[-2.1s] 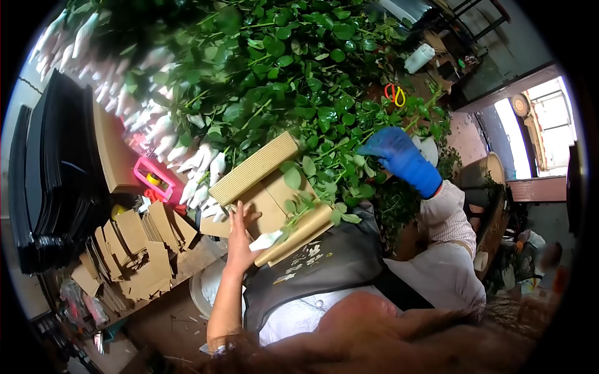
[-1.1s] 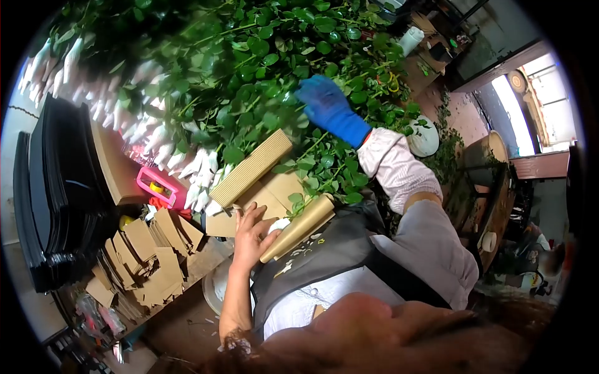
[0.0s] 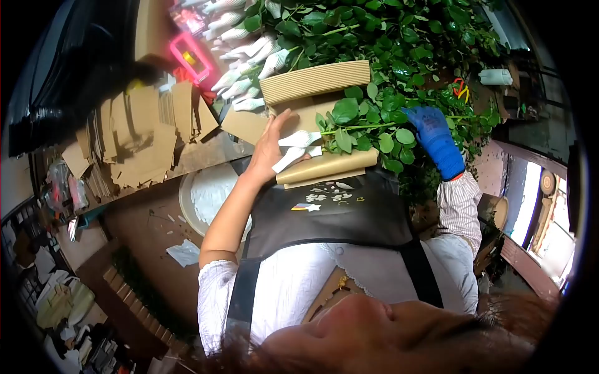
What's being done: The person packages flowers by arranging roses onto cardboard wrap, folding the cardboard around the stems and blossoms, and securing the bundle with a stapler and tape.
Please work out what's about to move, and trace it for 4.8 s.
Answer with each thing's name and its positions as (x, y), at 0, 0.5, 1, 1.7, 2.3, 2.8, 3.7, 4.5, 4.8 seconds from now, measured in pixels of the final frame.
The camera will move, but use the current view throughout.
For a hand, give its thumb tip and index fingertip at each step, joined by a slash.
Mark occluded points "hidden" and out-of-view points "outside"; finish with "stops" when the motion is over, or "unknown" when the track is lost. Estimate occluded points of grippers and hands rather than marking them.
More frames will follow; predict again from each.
leafy rose stem: (379, 125) (391, 128) (418, 131) (418, 131) hidden hidden hidden hidden hidden
leafy rose stem: hidden hidden hidden (444, 98) (399, 116) (399, 116) hidden hidden hidden
leafy rose stem: hidden hidden hidden hidden hidden (414, 56) (385, 113) (376, 112) (376, 112)
left hand: (308, 158)/(285, 112) (307, 155)/(305, 131) (307, 155)/(307, 136) (304, 144)/(307, 139) (304, 143)/(304, 124) (300, 132)/(296, 130) (303, 133)/(285, 103) (304, 133)/(302, 111) (304, 134)/(300, 112)
right hand: (418, 122)/(403, 109) (420, 136)/(411, 124) (468, 120)/(463, 108) (480, 122)/(472, 106) (409, 93)/(404, 82) (442, 74)/(440, 62) (421, 105)/(427, 100) (364, 41)/(366, 34) (378, 54)/(380, 41)

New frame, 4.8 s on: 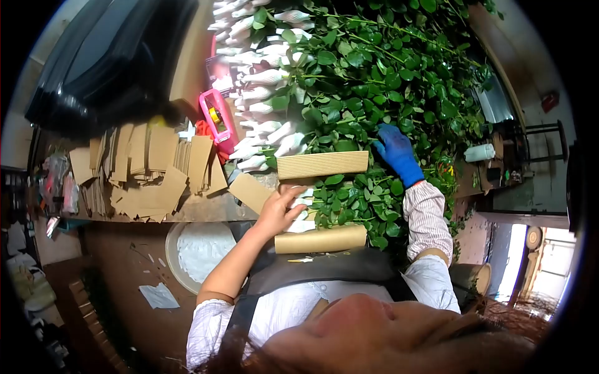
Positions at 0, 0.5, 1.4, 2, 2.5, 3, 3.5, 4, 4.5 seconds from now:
leafy rose stem: (360, 137) (419, 129) (367, 186) (358, 177) stops
white mesh bud sleeves: hidden hidden hidden (298, 183) (267, 195) (281, 191) (283, 202) (269, 226) (272, 231)
left hand: (304, 208)/(304, 189) (304, 207)/(304, 189) (295, 205)/(295, 182) (303, 204)/(292, 190) (257, 196)/(260, 196) (272, 190)/(272, 197) (273, 196)/(273, 203) (272, 211)/(269, 214) (290, 230)/(278, 228)
right hand: (375, 142)/(379, 131) (438, 136)/(441, 128) (382, 185)/(374, 176) (318, 187)/(326, 181) (318, 189)/(325, 183) (316, 192)/(325, 184) (315, 200)/(323, 184) (317, 209)/(322, 183) (316, 226)/(320, 220)

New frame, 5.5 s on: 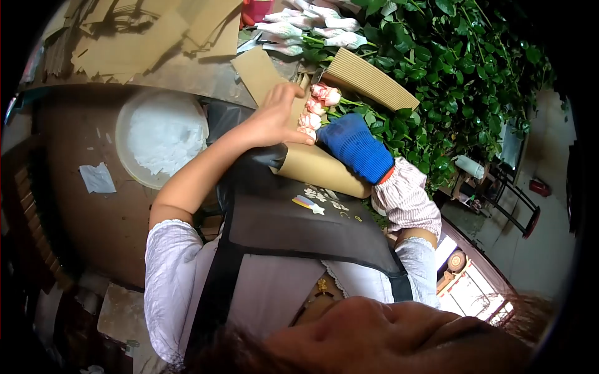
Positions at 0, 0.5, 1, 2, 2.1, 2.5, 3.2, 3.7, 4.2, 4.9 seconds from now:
corrugated cardboard wrap: (329, 154) (329, 154) (329, 154) (329, 154) (329, 154) (329, 154) (329, 154) (348, 117) (348, 122) (337, 126)
leafy rose stem: (384, 116) (384, 116) (384, 116) (385, 114) (387, 113) (384, 124) (395, 132) hidden hidden hidden
left hand: (305, 137)/(298, 92) (306, 138)/(301, 100) (312, 128)/(305, 95) (320, 108)/(315, 87) (321, 106)/(317, 87) (318, 105)/(314, 94) (317, 101)/(314, 88) (306, 89)/(307, 80) (333, 136)/(350, 109) (326, 138)/(340, 119)
right hand: (329, 139)/(332, 138) (320, 134)/(330, 129) (328, 123)/(335, 118) (333, 113)/(340, 107) (337, 111)/(345, 105) (332, 97)/(343, 100) (361, 209)/(361, 201) (360, 152)/(367, 132) (345, 137)/(358, 127) (333, 134)/(342, 120)

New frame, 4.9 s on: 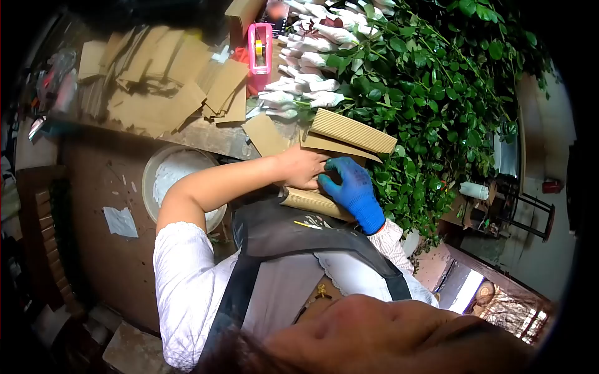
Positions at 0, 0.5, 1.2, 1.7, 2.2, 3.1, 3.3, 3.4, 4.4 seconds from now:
corrugated cardboard wrap: (328, 173) (330, 169) (332, 160) (335, 156) (340, 166) stops
small cardboard piece: (266, 136) (266, 136) (255, 128) (262, 116) (326, 165) (348, 174) stops
left hand: (321, 185)/(331, 167) (321, 181)/(333, 150) (318, 182)/(334, 151) (318, 187)/(333, 151) (314, 180)/(327, 160) (318, 174)/(323, 170) stops
right hand: (323, 179)/(330, 167) (335, 181)/(346, 166) (260, 143)/(261, 133) (263, 125)/(268, 115) (337, 172)/(335, 165) (398, 140)/(398, 136) (404, 115)/(406, 108) (398, 113)/(399, 105) (459, 110)/(460, 100)

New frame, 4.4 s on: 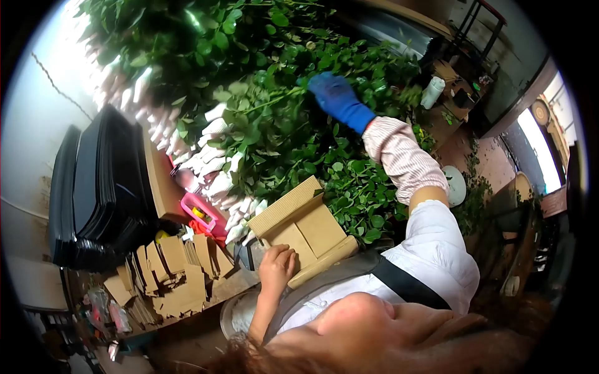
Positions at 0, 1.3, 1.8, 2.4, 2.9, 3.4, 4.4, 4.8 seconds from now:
leafy rose stem: (285, 96) (300, 116) (344, 218) (349, 221) (349, 221) (349, 221) (349, 221) hidden
leafy rose stem: hidden hidden hidden hidden (285, 128) (255, 220) (307, 177) (350, 233)
left hand: (293, 254)/(291, 251) (293, 256)/(292, 253) (298, 260)/(273, 234) (301, 265)/(293, 255) (300, 265)/(295, 254) (301, 266)/(295, 257) (293, 259)/(291, 248) (289, 257)/(290, 244)
right hand: (319, 93)/(309, 88) (349, 112)/(327, 101) (374, 209)/(358, 205) (363, 190)/(351, 180) (303, 133)/(298, 123) (276, 191)/(262, 194) (335, 145)/(324, 141) (368, 214)/(358, 211)

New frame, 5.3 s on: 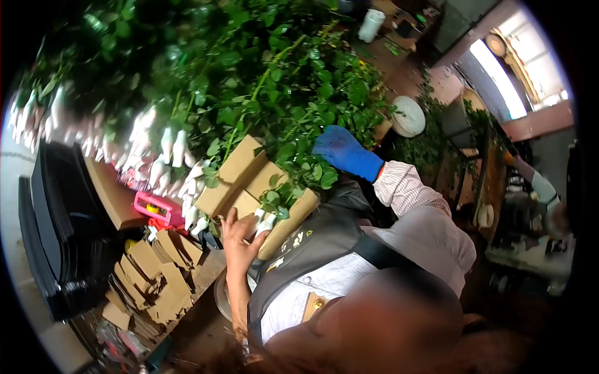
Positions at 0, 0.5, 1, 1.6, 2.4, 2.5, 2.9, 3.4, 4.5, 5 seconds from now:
leafy rose stem: hidden (228, 131) (296, 148) (301, 156) (301, 156) (301, 156) hidden hidden hidden hidden
leafy rose stem: hidden hidden hidden hidden (174, 29) (163, 7) (265, 154) (283, 157) hidden hidden
leafy rose stem: hidden hidden hidden hidden hidden hidden hidden hidden (276, 154) (263, 179)
left hand: (265, 232)/(255, 219) (260, 231)/(257, 221) (256, 227)/(230, 205) (252, 229)/(246, 210) (251, 218)/(247, 212) (251, 219)/(247, 212) (254, 217)/(235, 205) (252, 217)/(233, 203) (252, 216)/(234, 208) (251, 215)/(228, 207)
right hand: (325, 156)/(316, 151) (238, 109)/(223, 114) (334, 112)/(313, 115) (306, 107)/(292, 99) (228, 10)/(209, 5) (211, 5)/(188, 4) (282, 120)/(265, 132) (268, 105)/(253, 101) (304, 133)/(286, 128) (248, 192)/(245, 182)

